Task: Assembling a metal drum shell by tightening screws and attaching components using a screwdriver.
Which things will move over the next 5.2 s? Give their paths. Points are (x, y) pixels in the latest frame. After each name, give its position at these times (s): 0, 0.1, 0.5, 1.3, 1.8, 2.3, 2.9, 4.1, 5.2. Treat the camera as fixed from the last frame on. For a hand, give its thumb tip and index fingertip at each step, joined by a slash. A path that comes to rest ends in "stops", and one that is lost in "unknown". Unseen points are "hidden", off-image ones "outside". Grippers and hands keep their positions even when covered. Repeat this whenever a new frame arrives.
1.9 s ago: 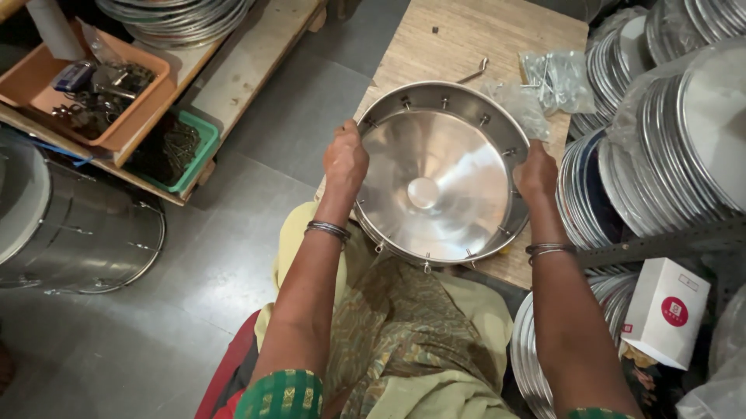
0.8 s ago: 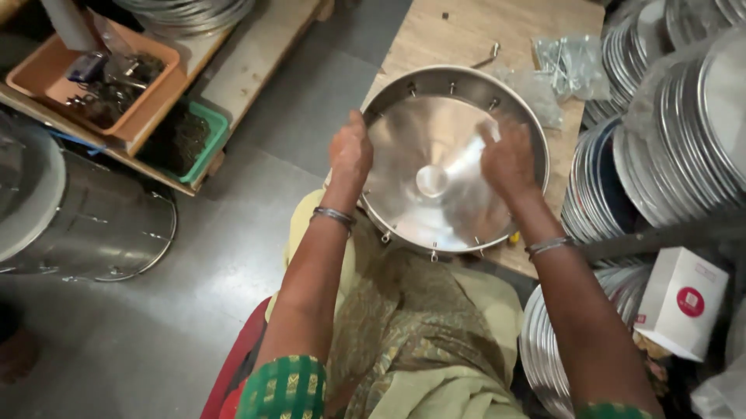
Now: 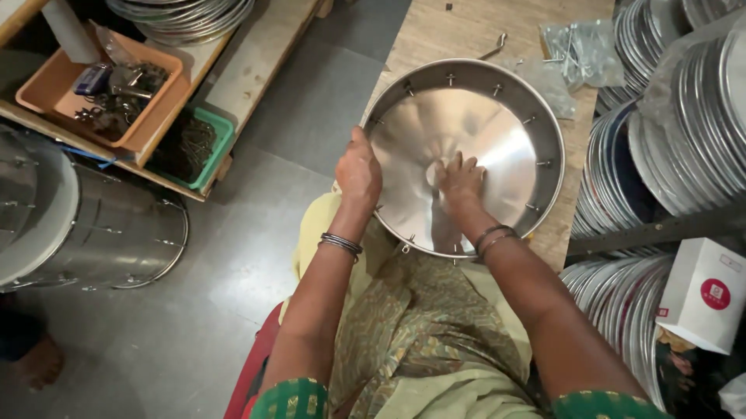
shiny steel drum shell: (462, 159) (460, 158) (461, 147) (463, 155) (467, 148) (465, 139) (465, 139) (437, 110) (428, 107)
yellow-handled screwdriver: (533, 240) (533, 240) (533, 240) (533, 240) (533, 240) (534, 230) (535, 222) (526, 238) (477, 240)
left hand: (363, 146)/(361, 140) (360, 152)/(358, 137) (377, 139)/(365, 107) (409, 191)/(413, 182) (382, 170)/(359, 146) (368, 169)/(383, 170) (406, 191)/(380, 157) (450, 140)/(431, 138) (443, 128)/(424, 131)
right hand: (449, 197)/(440, 159) (449, 191)/(457, 157) (434, 197)/(447, 203) (494, 210)/(490, 214) (552, 201)/(559, 185) (511, 226)/(528, 210) (526, 229)/(526, 230) (522, 261)/(514, 271) (485, 238)/(465, 249)

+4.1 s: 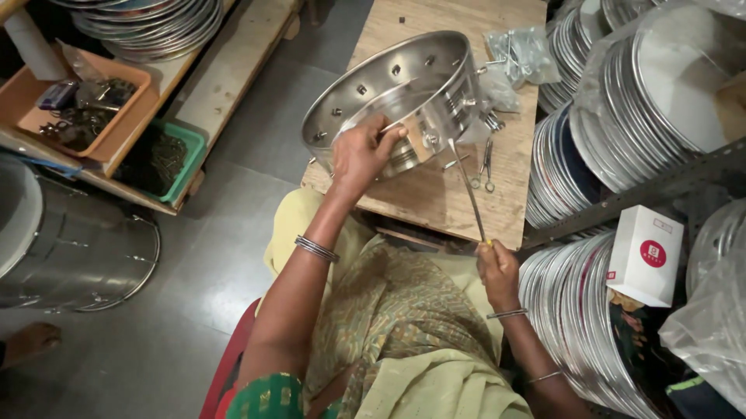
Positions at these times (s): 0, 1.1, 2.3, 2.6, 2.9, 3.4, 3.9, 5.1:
shiny steel drum shell: (394, 105) (385, 101) (380, 109) (402, 126) (402, 126) (420, 122) (421, 126) (413, 119)
yellow-handled screwdriver: (476, 209) (436, 208) (426, 217) (449, 216) (467, 215) (481, 211) (470, 217) (513, 202)
left hand: (406, 129)/(389, 130) (398, 119)/(382, 123) (399, 121)/(383, 115) (166, 117)/(205, 89) outside (426, 173)/(420, 125) (430, 172)/(410, 155) (424, 166)/(399, 160)
right hand: (483, 244)/(477, 255) (447, 223)/(430, 237) (434, 225)/(413, 245) (458, 225)/(437, 246) (472, 224)/(449, 243) (485, 221)/(460, 237) (466, 227)/(441, 244) (508, 216)/(499, 218)

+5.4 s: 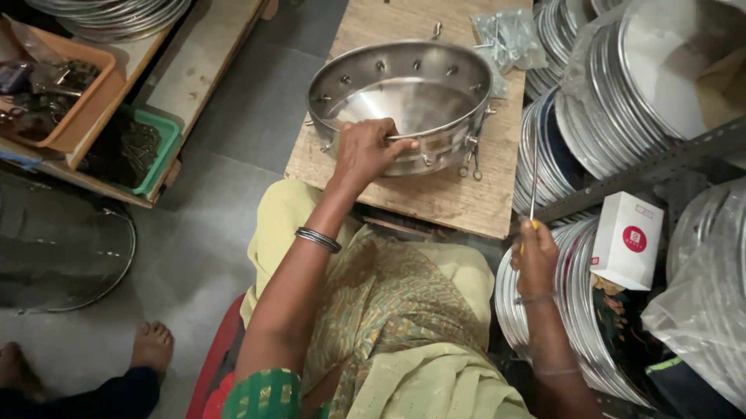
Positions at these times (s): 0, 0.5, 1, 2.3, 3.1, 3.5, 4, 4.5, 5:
shiny steel drum shell: (400, 107) (402, 108) (409, 124) (413, 126) (400, 116) (400, 128) (403, 129) (400, 124) (408, 132)
yellow-handled screwdriver: (534, 200) (545, 187) (579, 207) (556, 169) (546, 159) (556, 150) (529, 162) (527, 156) (533, 165)
left hand: (417, 144)/(393, 140) (424, 146)/(401, 153) (452, 220)/(440, 215) (458, 215)/(440, 212) (465, 180)/(445, 181) (451, 216)/(436, 214) (450, 217)/(439, 217) (452, 202)/(439, 201) (448, 219)/(434, 216)
right hand: (526, 223)/(519, 223) (542, 209)/(542, 200) (589, 226)/(601, 209) (578, 170)/(578, 160) (567, 175)/(566, 157) (588, 143)/(583, 138) (547, 162)/(539, 154) (546, 159)/(539, 147) (553, 159)/(546, 157)

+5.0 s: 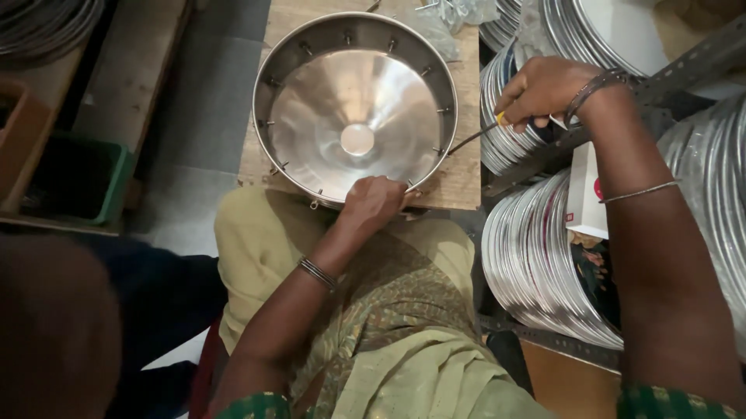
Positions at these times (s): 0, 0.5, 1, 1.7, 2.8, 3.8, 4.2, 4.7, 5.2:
shiny steel drum shell: (356, 111) (356, 105) (357, 101) (356, 105) (364, 111) (360, 106) (352, 113) (358, 120) (337, 97)
yellow-handled screwdriver: (490, 127) (562, 69) (457, 158) (433, 168) stops
left hand: (412, 196)/(398, 195) (417, 189)/(394, 191) (397, 187)/(381, 184) (320, 142)/(310, 133) (274, 150)/(275, 162) (274, 150)/(277, 164) (287, 141)/(253, 140) (299, 183)/(292, 168) (306, 188)/(303, 171)
right hand: (508, 118)/(502, 117) (594, 80)/(596, 63) (464, 168)/(466, 143) (470, 141)/(467, 133) (455, 153)/(449, 159) (463, 145)/(447, 153) (435, 158)/(441, 151) (416, 181)/(417, 176) (426, 152)/(439, 120)

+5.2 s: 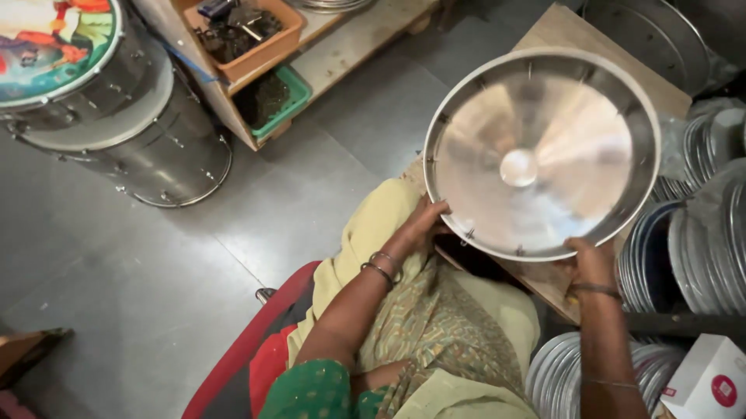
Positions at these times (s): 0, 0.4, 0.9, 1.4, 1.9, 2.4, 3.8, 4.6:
shiny steel drum shell: (541, 155) (468, 80) (434, 85) (511, 127) (572, 165) (593, 119) (583, 126) (567, 96)
left hand: (449, 207)/(449, 193) (418, 181)/(429, 175) (387, 173)/(380, 163) (430, 185)/(430, 172) (485, 232)/(505, 244) (508, 201)/(500, 161) (497, 142)/(481, 150) (476, 130)/(463, 147)
right hand: (568, 241)/(594, 222) (540, 148)/(585, 99) (500, 147)/(509, 125) (560, 206)/(595, 177) (601, 174)/(661, 121) (568, 127)/(559, 116) (650, 109)/(655, 108) (599, 81)/(600, 77)

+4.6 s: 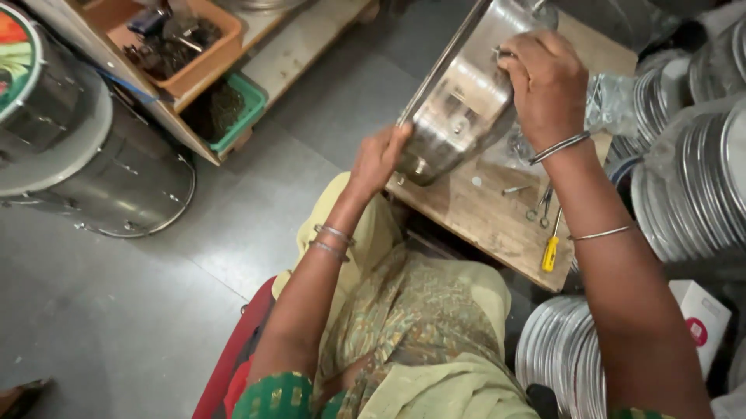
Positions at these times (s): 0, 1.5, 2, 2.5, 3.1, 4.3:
shiny steel drum shell: (472, 84) (463, 72) (456, 79) (468, 80) (508, 185) (306, 61)
left hand: (407, 127)/(402, 144) (420, 125)/(423, 130) (426, 124)/(430, 130) (433, 126)/(428, 139) (485, 258)/(472, 240) (294, 126)/(294, 132)
right hand: (507, 64)/(507, 60) (429, 166)/(426, 146) (435, 159)/(432, 150) (434, 165)/(431, 154) (578, 241)/(572, 233) (464, 230)/(470, 210)

